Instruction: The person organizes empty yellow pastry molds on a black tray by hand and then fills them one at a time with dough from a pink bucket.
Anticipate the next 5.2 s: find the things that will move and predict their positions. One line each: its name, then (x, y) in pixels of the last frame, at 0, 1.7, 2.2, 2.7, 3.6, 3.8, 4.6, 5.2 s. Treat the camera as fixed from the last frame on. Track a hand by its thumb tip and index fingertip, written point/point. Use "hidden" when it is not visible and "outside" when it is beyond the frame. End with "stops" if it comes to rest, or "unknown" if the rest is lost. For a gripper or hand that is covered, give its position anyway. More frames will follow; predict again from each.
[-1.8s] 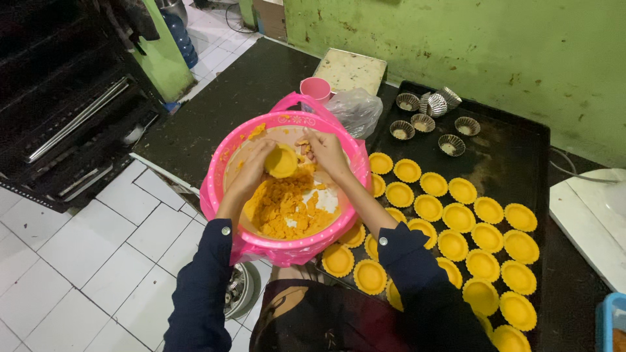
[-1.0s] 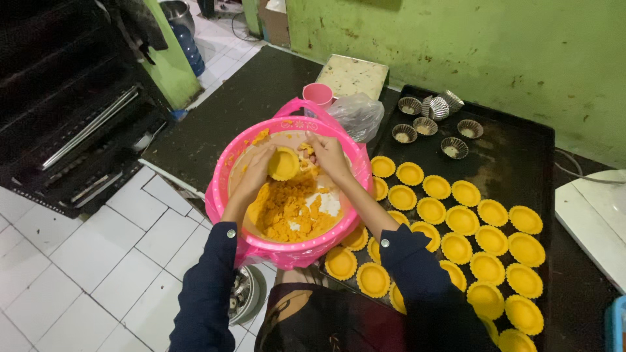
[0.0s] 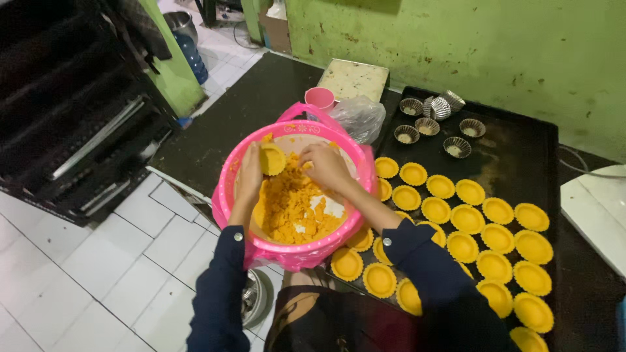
dough-lined fluted tart mold: (271, 159) (265, 154) (265, 157) (265, 152) (282, 165) (281, 165) (282, 175) (278, 177)
left hand: (255, 146)/(256, 149) (250, 146)/(253, 144) (248, 147)/(252, 145) (251, 140)/(263, 144) (277, 144)/(286, 144) (271, 146)/(284, 147) (268, 135)/(290, 139) (250, 132)/(279, 143)

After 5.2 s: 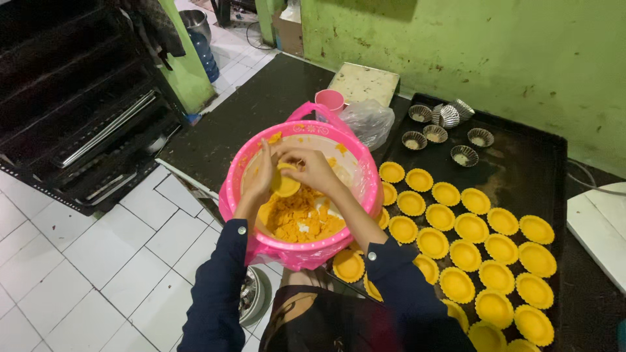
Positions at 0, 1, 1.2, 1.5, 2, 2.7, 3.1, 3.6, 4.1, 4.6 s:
dough-lined fluted tart mold: (285, 180) (287, 168) (279, 168) (284, 171) (288, 183) (293, 175) (290, 168) (288, 176) (288, 172) (288, 169)
left hand: (260, 133)/(287, 145) (284, 145)/(284, 148) (273, 147)/(278, 148) (278, 146)/(275, 149) (277, 137)/(288, 157) (285, 147)/(283, 153) (286, 149)/(289, 147) (290, 156)/(290, 159) (289, 156)/(291, 163) (287, 153)/(288, 154)
right hand: (277, 177)/(279, 165) (280, 173)/(287, 150) (283, 172)/(286, 155) (297, 154)/(294, 162) (291, 179)/(291, 170) (309, 142)/(306, 151) (310, 156)/(300, 150) (296, 167)/(297, 165) (301, 161)/(301, 157) (306, 156)/(301, 164)

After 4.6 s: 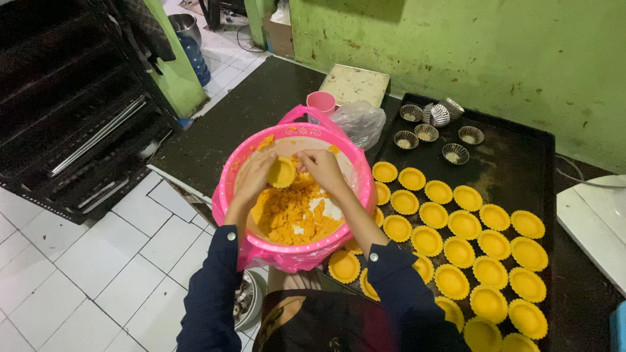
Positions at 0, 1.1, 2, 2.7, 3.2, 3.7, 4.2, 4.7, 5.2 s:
dough-lined fluted tart mold: (281, 172) (282, 178) (282, 177) (284, 177) (282, 181) (283, 189) (280, 172) (282, 181) (282, 186)
left hand: (279, 156)/(280, 157) (278, 148)/(285, 153) (268, 146)/(289, 159) (261, 148)/(283, 166) (266, 151)/(286, 166) (271, 149)/(283, 163) (282, 192)/(280, 155) (283, 162)/(286, 166) (276, 151)/(285, 163)
right hand: (298, 158)/(293, 166) (290, 165)/(288, 164) (295, 163)/(290, 159) (285, 173)/(287, 164) (278, 175)/(280, 168) (276, 183)/(278, 177) (281, 175)/(290, 163) (279, 174)/(283, 170) (276, 183)/(278, 171)

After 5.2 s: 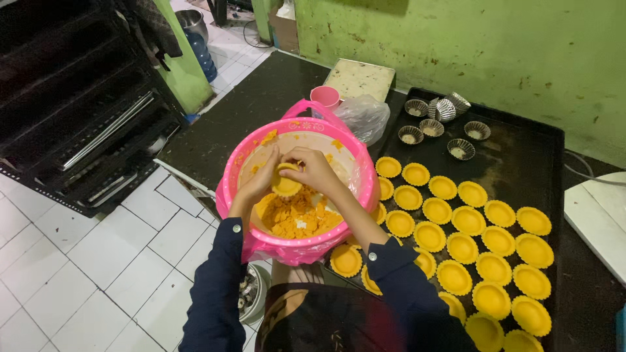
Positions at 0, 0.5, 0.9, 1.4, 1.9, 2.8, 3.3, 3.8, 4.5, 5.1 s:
dough-lined fluted tart mold: (286, 180) (282, 169) (278, 172) (281, 177) (284, 182) (288, 182) (286, 179) (285, 172) (402, 128) (400, 149)
left hand: (280, 145)/(289, 157) (281, 149)/(280, 150) (277, 154)/(280, 153) (274, 143)/(277, 147) (271, 142)/(298, 164) (267, 144)/(303, 172) (264, 146)/(298, 167) (257, 144)/(287, 161) (258, 139)/(287, 153) (266, 145)/(291, 159)
right hand: (279, 178)/(281, 166) (280, 178)/(284, 152) (289, 165)/(288, 163) (283, 168)/(284, 166) (282, 172)/(283, 170) (297, 138)/(296, 156) (295, 154)/(291, 147) (269, 183)/(265, 153) (382, 130)/(398, 109) (406, 143)/(405, 135)

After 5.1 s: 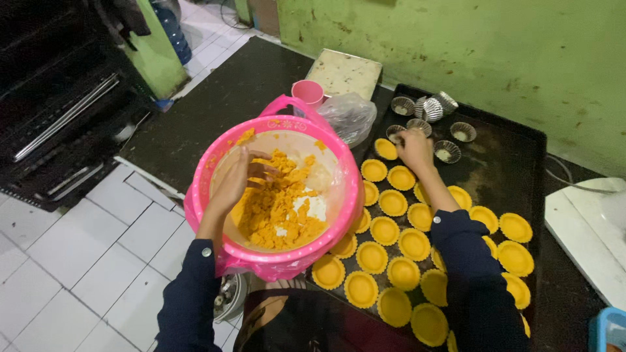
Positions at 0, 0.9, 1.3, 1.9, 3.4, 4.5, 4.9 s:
fluted metal tart mold: (396, 134) (215, 159) (204, 158) (202, 154) (213, 156) (257, 177) (269, 181)
left hand: (242, 150)/(271, 163) (186, 148)/(212, 141) (175, 157)/(195, 152) (171, 149)/(195, 145) (189, 144)/(208, 146) (256, 157)/(262, 158) (256, 149)/(269, 166)
right hand: (394, 146)/(393, 137) (251, 206)/(245, 189) (247, 215)/(236, 194) (248, 215)/(240, 199) (279, 250)/(259, 243) (292, 149)/(302, 178) (272, 186)/(271, 155)

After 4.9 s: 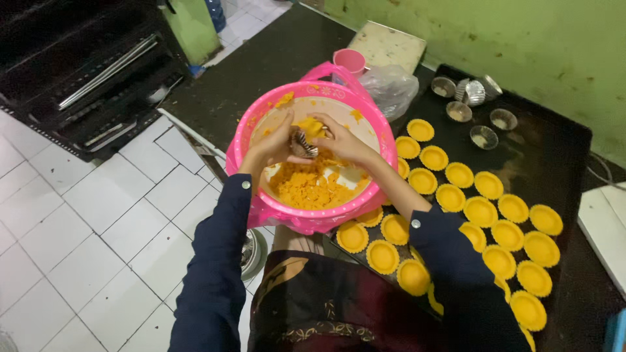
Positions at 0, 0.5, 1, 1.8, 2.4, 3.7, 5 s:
fluted metal tart mold: (303, 143) (298, 127) (296, 118) (319, 131) (318, 136) (313, 134) (312, 131)
lump of yellow dough: (311, 127) (303, 125) (297, 118) (320, 130) (318, 136) (313, 134) (312, 131)
left hand: (297, 108)/(304, 130) (308, 113)/(303, 108) (292, 108)/(303, 102) (320, 142)/(317, 129) (317, 135)/(320, 128) (319, 131)/(315, 119) (310, 128)/(307, 121)
right hand: (309, 145)/(309, 116) (305, 137)/(312, 131) (326, 117)/(323, 120) (316, 125)/(325, 134) (316, 132)/(318, 131) (318, 127)/(323, 129) (314, 130)/(323, 127)

